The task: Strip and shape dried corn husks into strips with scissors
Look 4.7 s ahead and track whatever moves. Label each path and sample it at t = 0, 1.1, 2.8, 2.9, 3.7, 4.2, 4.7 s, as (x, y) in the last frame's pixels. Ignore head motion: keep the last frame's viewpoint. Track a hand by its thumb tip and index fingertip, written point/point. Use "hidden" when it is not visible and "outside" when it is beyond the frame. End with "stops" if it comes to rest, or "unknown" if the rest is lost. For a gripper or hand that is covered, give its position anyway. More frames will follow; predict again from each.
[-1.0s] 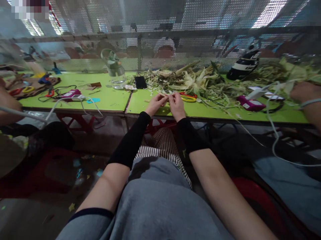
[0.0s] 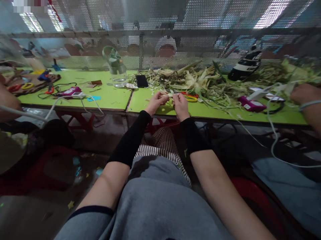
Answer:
pale knotted corn husk strip: (171, 95) (172, 97) (172, 91) (172, 91) (171, 84) (170, 84) (169, 87)
left hand: (168, 96)/(166, 96) (170, 99)/(168, 99) (170, 92)/(168, 91) (171, 91)/(169, 90) (172, 90)/(171, 82) (169, 85)/(168, 84) (169, 88)/(168, 86)
right hand: (172, 92)/(172, 99) (170, 92)/(172, 97) (171, 87)/(172, 93) (172, 86)/(173, 92) (170, 79)/(174, 86) (168, 83)/(171, 88) (167, 87)/(170, 90)

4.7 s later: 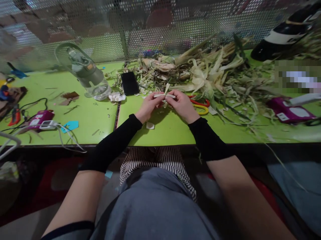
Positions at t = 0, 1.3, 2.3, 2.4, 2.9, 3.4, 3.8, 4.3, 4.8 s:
pale knotted corn husk strip: (166, 95) (166, 98) (164, 98) (164, 99) (164, 96) (170, 107) (165, 100) (164, 96) (159, 101)
left hand: (164, 95)/(163, 94) (165, 101)/(163, 99) (166, 93)/(163, 103) (167, 94)/(164, 103) (167, 95)/(163, 94) (168, 106)/(170, 105) (168, 102)/(166, 102) (165, 100)/(163, 98) (161, 103)/(159, 103)
right hand: (161, 96)/(167, 99) (164, 96)/(167, 102) (164, 98)/(167, 107) (164, 99)/(166, 108) (163, 97)/(168, 107) (168, 108)/(168, 116) (164, 101)/(168, 110) (162, 98)/(167, 105) (157, 103)/(163, 110)

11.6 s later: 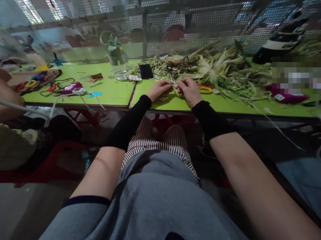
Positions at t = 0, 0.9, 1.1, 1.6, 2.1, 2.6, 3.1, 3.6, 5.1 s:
right hand: (173, 79)/(179, 84) (172, 90)/(170, 88) (170, 89)/(169, 92) (175, 85)/(177, 86) (172, 87)/(175, 87) (171, 86)/(172, 89) (173, 86)/(174, 88) (171, 88)/(171, 90) (171, 88)/(175, 89)

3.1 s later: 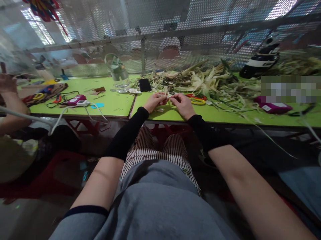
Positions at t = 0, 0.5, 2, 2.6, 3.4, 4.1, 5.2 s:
pale knotted corn husk strip: (168, 97) (167, 98) (169, 97) (170, 97) (169, 98) (170, 95) (172, 80)
left hand: (167, 96)/(166, 95) (168, 99)/(167, 98) (169, 98)/(168, 97) (168, 98)/(169, 96) (167, 97)/(169, 97) (169, 92)/(169, 93) (171, 78)/(169, 78)
right hand: (169, 98)/(170, 100) (167, 100)/(167, 102) (167, 100)/(170, 101) (169, 99)/(171, 99) (171, 97)/(171, 99) (168, 93)/(172, 98) (170, 77)/(175, 86)

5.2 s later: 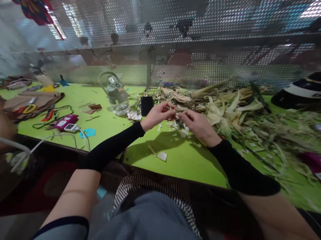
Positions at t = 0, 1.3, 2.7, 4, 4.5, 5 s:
pale knotted corn husk strip: (177, 113) (179, 128) (172, 115) (173, 117) stops
left hand: (177, 111)/(174, 110) (180, 125)/(179, 125) (173, 115)/(171, 114) (172, 117)/(170, 116) (175, 120)/(174, 120) (176, 121)/(174, 120)
right hand: (174, 112)/(181, 120) (175, 115)/(175, 120) (173, 122)/(173, 123) (172, 125)/(169, 124) (178, 119)/(178, 119) (175, 120)/(176, 121)

